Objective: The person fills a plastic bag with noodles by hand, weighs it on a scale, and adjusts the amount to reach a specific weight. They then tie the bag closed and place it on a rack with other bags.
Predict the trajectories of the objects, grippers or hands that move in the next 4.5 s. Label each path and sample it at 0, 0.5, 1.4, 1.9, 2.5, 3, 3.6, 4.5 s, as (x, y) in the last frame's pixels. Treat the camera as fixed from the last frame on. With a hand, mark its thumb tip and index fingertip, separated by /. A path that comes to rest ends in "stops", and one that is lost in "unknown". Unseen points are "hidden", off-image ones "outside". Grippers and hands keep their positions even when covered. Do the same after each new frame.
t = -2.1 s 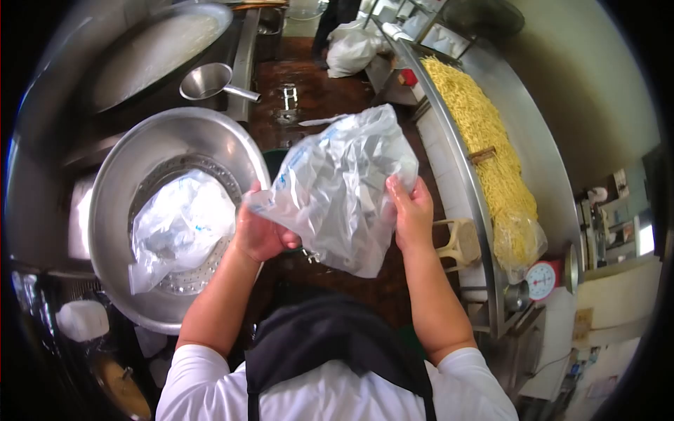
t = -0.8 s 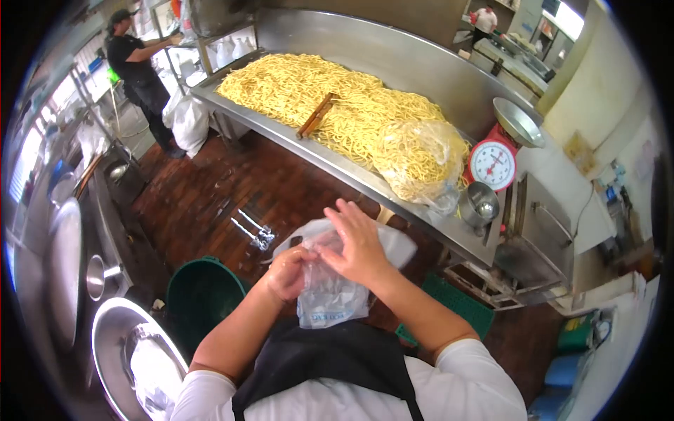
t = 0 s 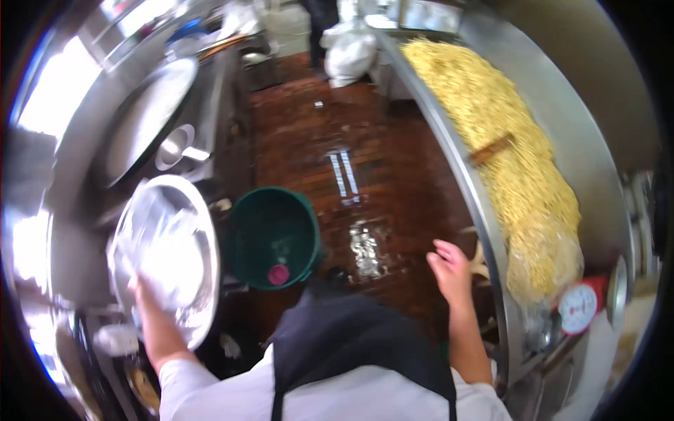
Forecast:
clear plastic bag of noodles: (543, 261) (543, 261) (543, 261) (543, 261) (542, 259) (530, 273) (575, 231) (474, 93)
large pile of yellow noodles: (490, 132) (490, 132) (490, 132) (477, 171) (483, 172) (481, 154) stops
left hand: (128, 265)/(127, 264) (241, 114)/(238, 108) (502, 83)/(501, 74) (473, 62)/(469, 52) (513, 17)/(516, 23) (567, 159)/(577, 159) (610, 183)/(606, 189) (470, 17)/(484, 38)
right hand: (431, 255)/(437, 241) (510, 237)/(521, 233) (558, 262)/(561, 269) (534, 267)/(536, 277) (555, 251)/(560, 264) (563, 311)/(555, 315) (642, 218)/(636, 225) (534, 110)/(539, 119)

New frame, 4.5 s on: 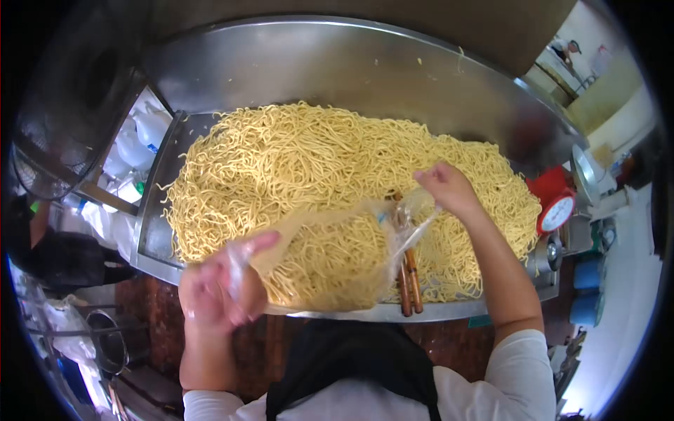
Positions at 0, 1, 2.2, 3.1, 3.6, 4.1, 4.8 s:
clear plastic bag of noodles: (329, 258) (339, 262) (324, 265) (340, 269) (342, 278) (344, 284) (319, 285)
large pile of yellow noodles: (337, 184) (333, 188) (317, 185) (380, 189) stops
left hand: (205, 264)/(267, 232) (194, 257)/(275, 219) (202, 259)/(273, 226) (342, 219)/(318, 179) (348, 227)/(345, 190) (343, 281)/(368, 243) (276, 306)/(288, 295)
right hand: (418, 177)/(430, 176) outside (330, 111)/(332, 104) (293, 313)/(289, 303) (384, 223)/(366, 195) (358, 109)/(350, 112) (451, 109)/(445, 113)

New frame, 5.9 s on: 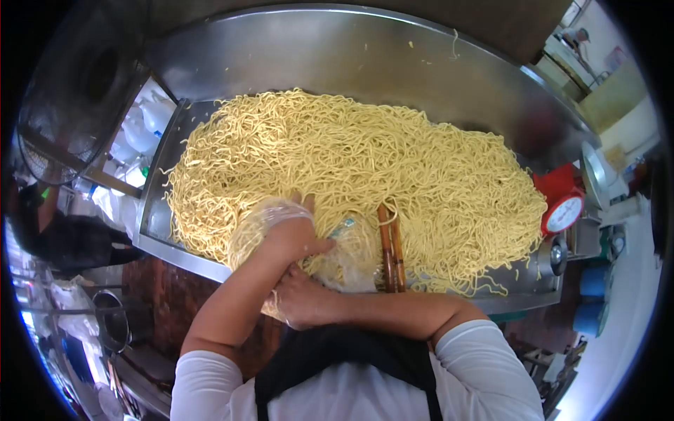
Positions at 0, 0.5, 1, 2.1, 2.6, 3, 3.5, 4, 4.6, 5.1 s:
clear plastic bag of noodles: (305, 258) (332, 269) (305, 272) (298, 260) (322, 275) (323, 271) (310, 264) (297, 262) (308, 270) (297, 264)
left hand: (321, 239)/(306, 197) (315, 213)/(327, 185) (275, 262)/(284, 256) (236, 259)/(234, 257) (344, 200)/(333, 178) (306, 231)/(311, 211) (275, 276)/(274, 247) (239, 259)/(241, 233) (339, 245)/(336, 241) (258, 267)/(257, 251)
right hand: (279, 310)/(268, 292) (314, 179)/(306, 169) (437, 102)/(434, 97) (350, 234)/(359, 218) (300, 204)/(304, 179) (402, 160)/(395, 141) (407, 166)/(393, 147) (360, 247)/(354, 230) (325, 216)/(315, 208) (384, 199)/(391, 213)

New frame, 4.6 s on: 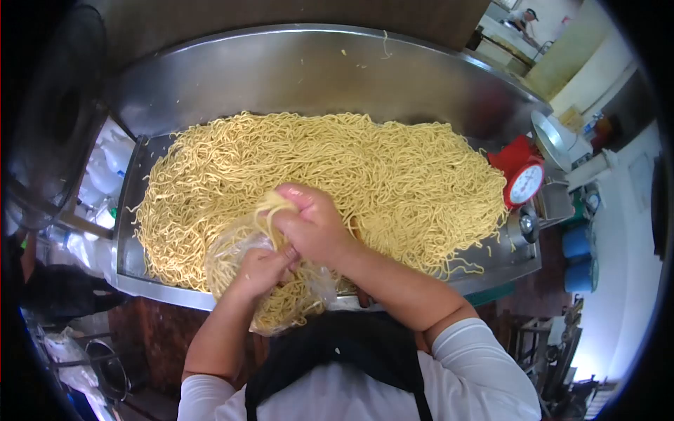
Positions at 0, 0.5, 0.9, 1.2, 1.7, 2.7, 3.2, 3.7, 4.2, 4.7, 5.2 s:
clear plastic bag of noodles: (274, 279) (263, 276) (258, 275) (265, 269) (271, 263) (275, 269) (260, 252) (249, 239) (265, 266) (272, 267) (277, 268)
left hand: (297, 250)/(295, 248) (227, 283)/(224, 269) (224, 271)/(214, 256) (234, 269)/(220, 259) (233, 268)/(222, 261) (231, 253)/(226, 246) unknown
right hand: (276, 222)/(266, 217) (333, 200)/(343, 213) (326, 170)/(330, 168) (379, 116)/(382, 120) (370, 107)/(370, 115) (572, 282)/(566, 289) unknown

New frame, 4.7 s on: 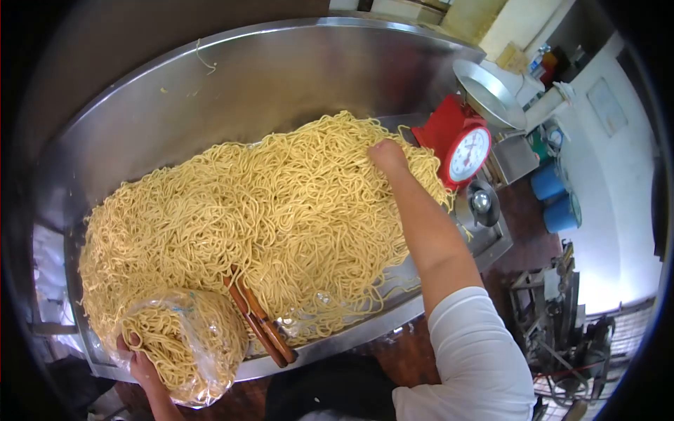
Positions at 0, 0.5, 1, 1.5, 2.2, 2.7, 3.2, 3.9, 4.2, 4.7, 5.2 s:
clear plastic bag of noodles: (184, 342) (184, 341) (169, 311) (170, 325) (176, 359) (173, 343) (176, 351) (182, 340) (185, 339) (180, 338) (183, 348)
thick noodle strand: hidden (414, 109) (494, 312) hidden hidden hidden hidden hidden hidden hidden hidden
left hand: (130, 335)/(123, 328) (129, 332)/(127, 327) (124, 319)/(113, 313) unknown
right hand: (370, 147)/(377, 149) (429, 115)/(421, 124) (497, 314)/(493, 312) unknown

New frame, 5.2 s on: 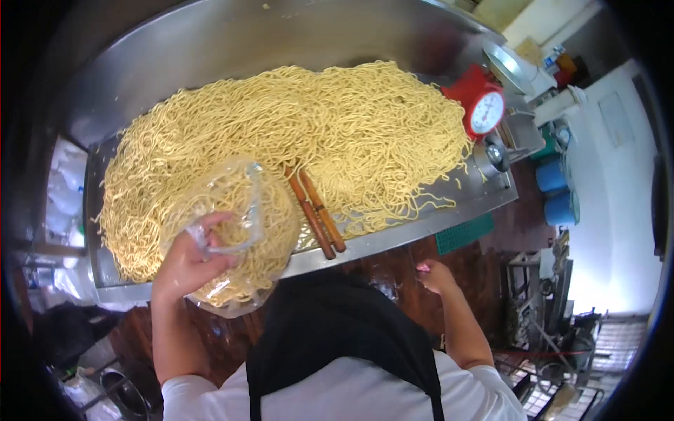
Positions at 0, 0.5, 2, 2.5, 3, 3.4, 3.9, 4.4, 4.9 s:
clear plastic bag of noodles: (232, 234) (265, 235) (518, 57) (515, 58) stops
pair of wooden sticks: (316, 210) (316, 210) (316, 210) (316, 210) (316, 210) (316, 210) (310, 210) (375, 133) (242, 89)
large pile of yellow noodles: (290, 147) (290, 147) (290, 147) (290, 147) (290, 147) (290, 147) (290, 147) (257, 152) (264, 165)
left hand: (227, 256)/(227, 229) (205, 178)/(237, 206) (583, 32)/(572, 35) unknown
right hand: (418, 276)/(418, 269) (462, 263)/(459, 259) (557, 90)/(544, 80) unknown

